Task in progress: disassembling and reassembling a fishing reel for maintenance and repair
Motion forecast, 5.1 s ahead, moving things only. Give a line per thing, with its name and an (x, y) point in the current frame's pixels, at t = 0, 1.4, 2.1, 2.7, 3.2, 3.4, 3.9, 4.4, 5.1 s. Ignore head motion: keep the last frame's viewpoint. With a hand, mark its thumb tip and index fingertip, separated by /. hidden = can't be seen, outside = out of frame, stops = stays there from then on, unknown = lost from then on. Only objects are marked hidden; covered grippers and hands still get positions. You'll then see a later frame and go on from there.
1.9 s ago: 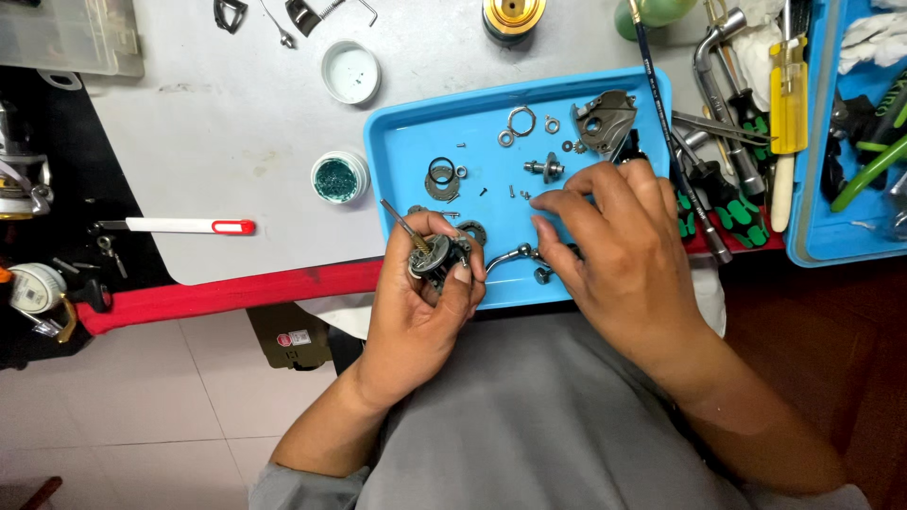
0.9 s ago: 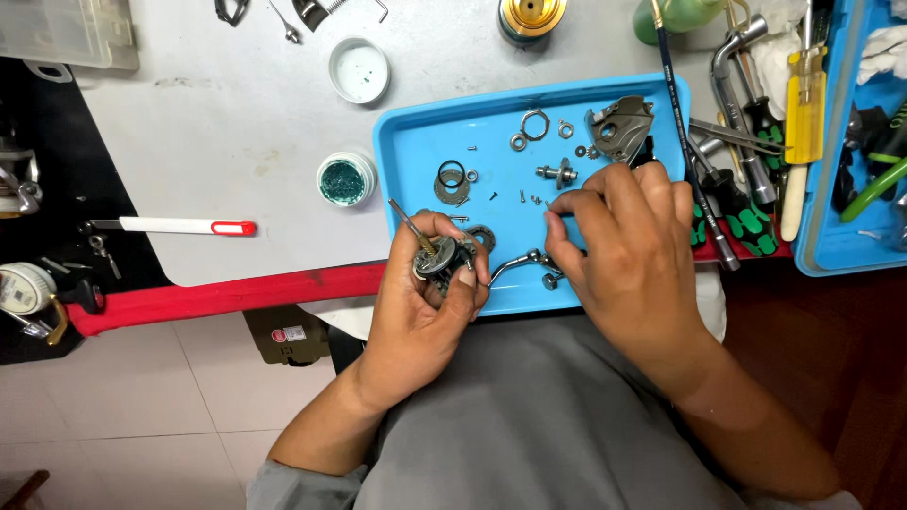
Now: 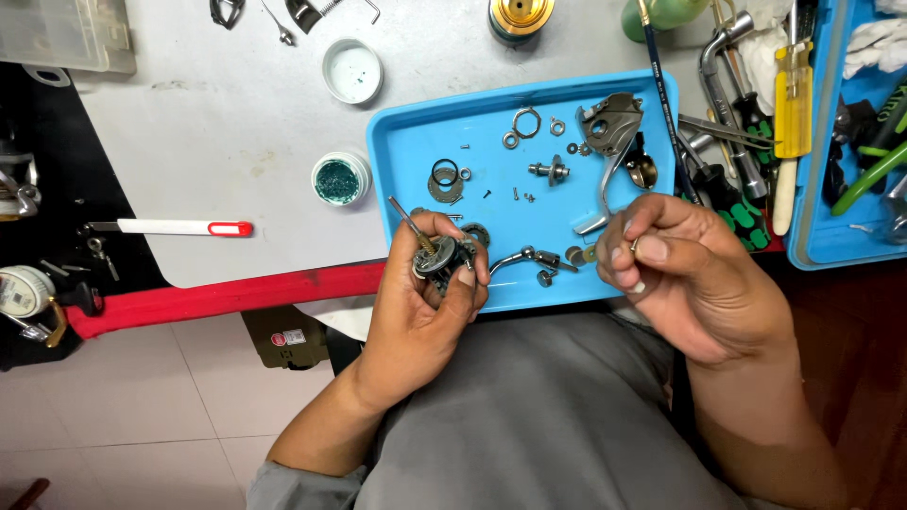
grey fishing reel body with shaft: (441, 259) (445, 262) (487, 262) (484, 262) (465, 267) (462, 272) (460, 271) (461, 275) (478, 274)
green and black screwdriver: (721, 194) (721, 194) (721, 194) (765, 204) (638, 308) (617, 316) (601, 314) (595, 323) (571, 286)
small metal screw: (633, 246) hidden (548, 216) stops
left hand: (471, 266)/(460, 242) (474, 266)/(465, 243) (519, 268)/(507, 249) (518, 264)/(505, 246) (489, 266)/(474, 244) (483, 272)/(467, 246) (476, 276)/(465, 247) (482, 275)/(463, 245) (508, 276)/(494, 252)
right hand: (640, 252)/(639, 241) (555, 207)/(556, 203) (738, 197)/(759, 174) (770, 222)/(789, 191) (647, 325)/(668, 295) (626, 333)/(641, 312) (611, 332)/(625, 314) (611, 339)/(612, 324) (535, 292)/(536, 273)

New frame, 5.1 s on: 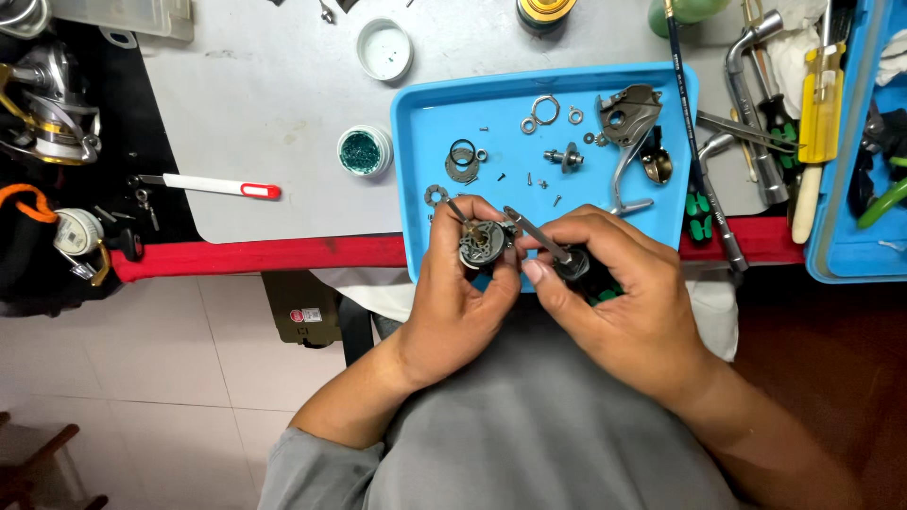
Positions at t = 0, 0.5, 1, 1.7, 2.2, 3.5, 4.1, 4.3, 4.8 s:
grey fishing reel body with shaft: (480, 244) (487, 247) (492, 262) (498, 266) (456, 244) (452, 248) (461, 268) (459, 268) (452, 273)
green and black screwdriver: (570, 262) (573, 253) (571, 260) (558, 278) (628, 250) (575, 298) (577, 322) (580, 315) (581, 311)
left hand: (510, 249)/(497, 223) (510, 253)/(499, 224) (515, 265)/(495, 227) (527, 271)/(500, 230) (485, 243)/(468, 218) (477, 239)/(463, 215) (480, 260)/(472, 235) stops
right hand: (531, 262)/(535, 245) (523, 257)/(526, 246) (523, 258)/(528, 253) (535, 268)/(541, 251) (596, 283)/(615, 222) (590, 315)/(584, 289) (587, 318)/(570, 336) (575, 351)/(595, 312) (583, 344)/(602, 302)

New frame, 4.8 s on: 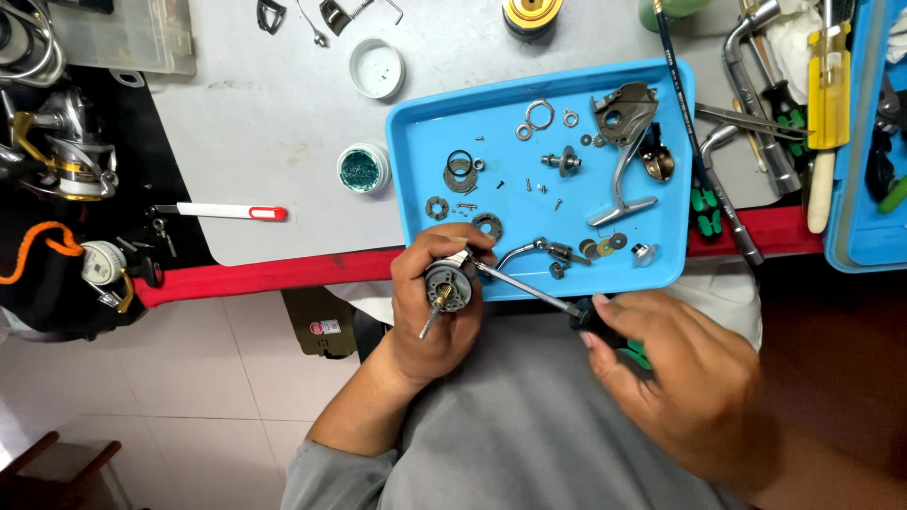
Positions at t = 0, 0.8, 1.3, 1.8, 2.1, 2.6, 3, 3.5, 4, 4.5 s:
right hand: (587, 349)/(604, 305) (593, 328)/(573, 339) (594, 339)/(591, 338) (603, 333)/(590, 330) (594, 331)/(600, 309) (598, 329)/(599, 334) (595, 339)/(613, 301) (600, 335)/(604, 323) (595, 329)/(605, 346) (595, 339)/(581, 338)

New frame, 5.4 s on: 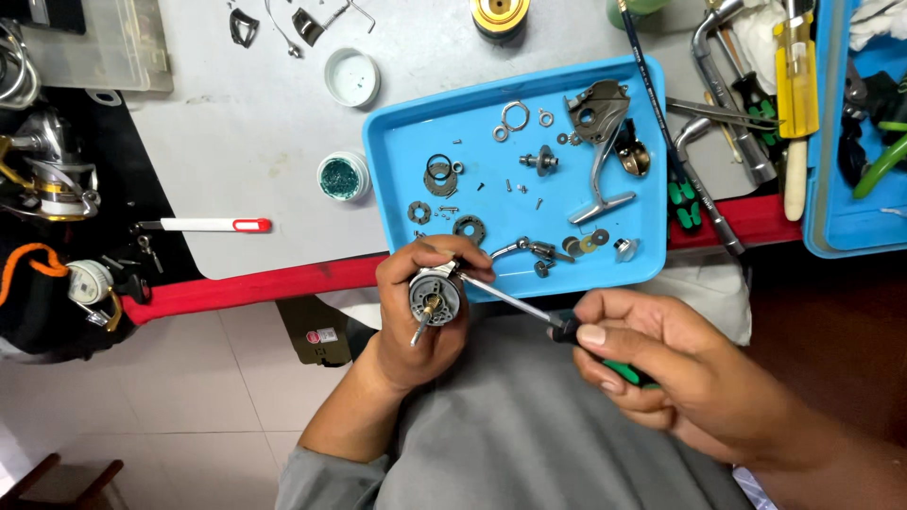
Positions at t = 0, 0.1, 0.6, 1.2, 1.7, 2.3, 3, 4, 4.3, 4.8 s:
grey fishing reel body with shaft: (435, 296) (430, 291) (433, 293) (436, 276) (421, 270) (420, 328) (423, 319) (426, 310) stops
green and black screwdriver: (564, 327) (561, 324) (561, 330) (564, 317) (558, 321) (558, 356) (559, 343) (559, 333) stops
left hand: (452, 289)/(440, 257) (454, 285)/(437, 255) (457, 288)/(445, 257) (452, 282)/(450, 247) (405, 286)/(451, 239) (424, 357)/(452, 292) (431, 350)/(457, 284) (427, 339)/(456, 278) (434, 331)/(459, 271) (435, 337)/(461, 275)
right hand: (580, 334)/(580, 334) (585, 343)/(575, 326) (581, 353)/(575, 340) (577, 340)/(575, 325) (571, 347)/(577, 307) (566, 379)/(576, 351) (574, 368)/(570, 346) (572, 369)/(575, 331) (576, 344)/(575, 333) (578, 341)/(576, 337)

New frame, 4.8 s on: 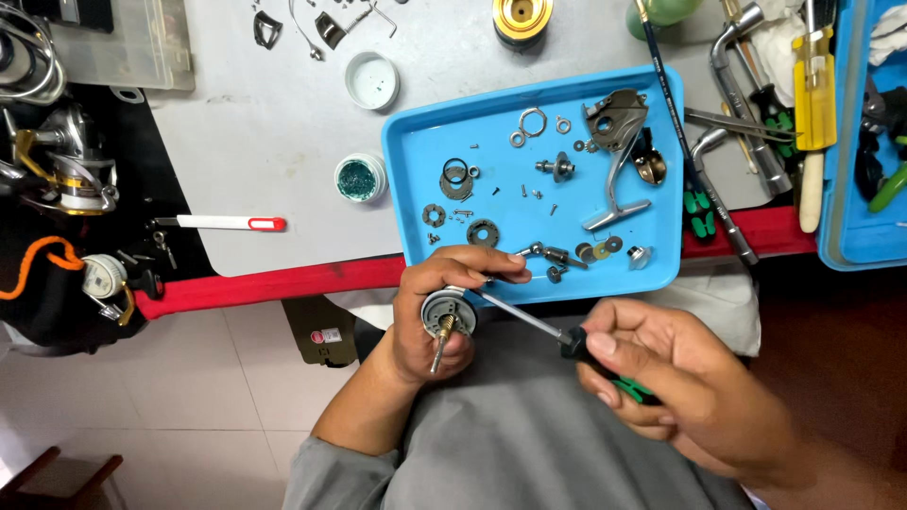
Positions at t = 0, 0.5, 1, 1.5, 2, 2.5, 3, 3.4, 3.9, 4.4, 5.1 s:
grey fishing reel body with shaft: (448, 313) (453, 323) (491, 354) (488, 349) (453, 316) (444, 312) (448, 312) (436, 251) (472, 254) (478, 259) (470, 262)
green and black screwdriver: (574, 343) (579, 341) (593, 325) (600, 322) (587, 341) (577, 343) (575, 347) (606, 322) (595, 267) (574, 266) (663, 258)
left hand: (451, 340)/(476, 279) (460, 347)/(483, 291) (529, 395)/(459, 287) (531, 389)/(453, 280) (466, 342)/(501, 281) (455, 335)/(487, 276) (459, 337)/(491, 281) (402, 263)/(469, 235) (434, 220)/(514, 237) (444, 226)/(514, 240) (432, 201)/(503, 262)
right hand: (589, 348)/(587, 344) (593, 346)/(593, 356) (592, 347)/(594, 306) (595, 349)/(603, 305) (589, 366)/(599, 326) (581, 371)/(599, 308) (580, 378)/(602, 344) (602, 350)/(597, 297) (543, 276)/(554, 266) (523, 276)/(529, 270) (605, 252)/(611, 245)

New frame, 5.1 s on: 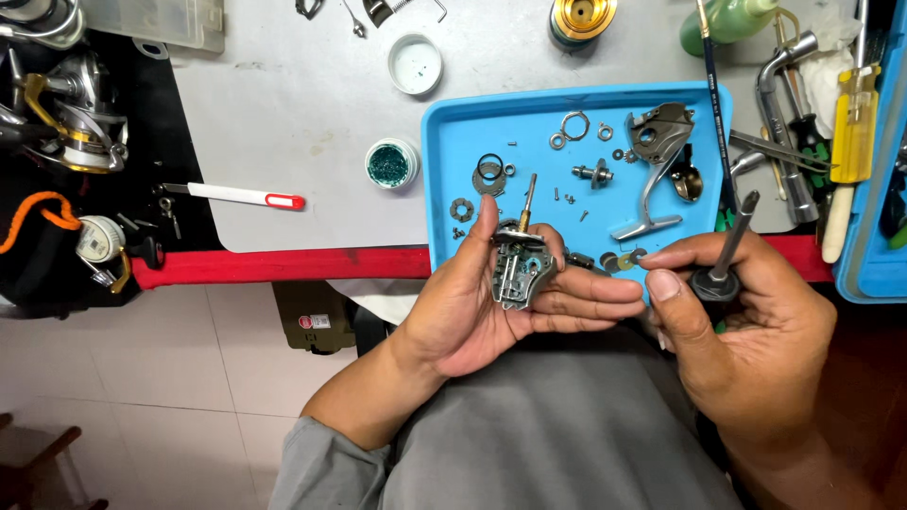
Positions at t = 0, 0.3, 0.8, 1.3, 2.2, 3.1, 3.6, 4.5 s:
grey fishing reel body with shaft: (519, 265) (522, 264) (525, 267) (539, 323) (536, 354) (481, 269) (483, 266) (499, 276)
green and black screwdriver: (716, 280) (702, 277) (685, 275) (658, 332) (655, 356) (642, 284) (613, 313) (612, 325)
left hand: (484, 199)/(556, 268) (495, 200)/(563, 277) (505, 204)/(560, 285) (546, 237)/(575, 344) (542, 270)/(570, 385) (498, 304)/(509, 209) (503, 291)/(504, 211) (522, 295)/(519, 240)
right hand: (655, 268)/(659, 262) (644, 266)/(652, 259) (631, 265)/(633, 261) (594, 337)/(604, 311) (589, 370)/(602, 347) (646, 307)/(673, 264) (618, 334)/(634, 293) (616, 347)/(629, 327)

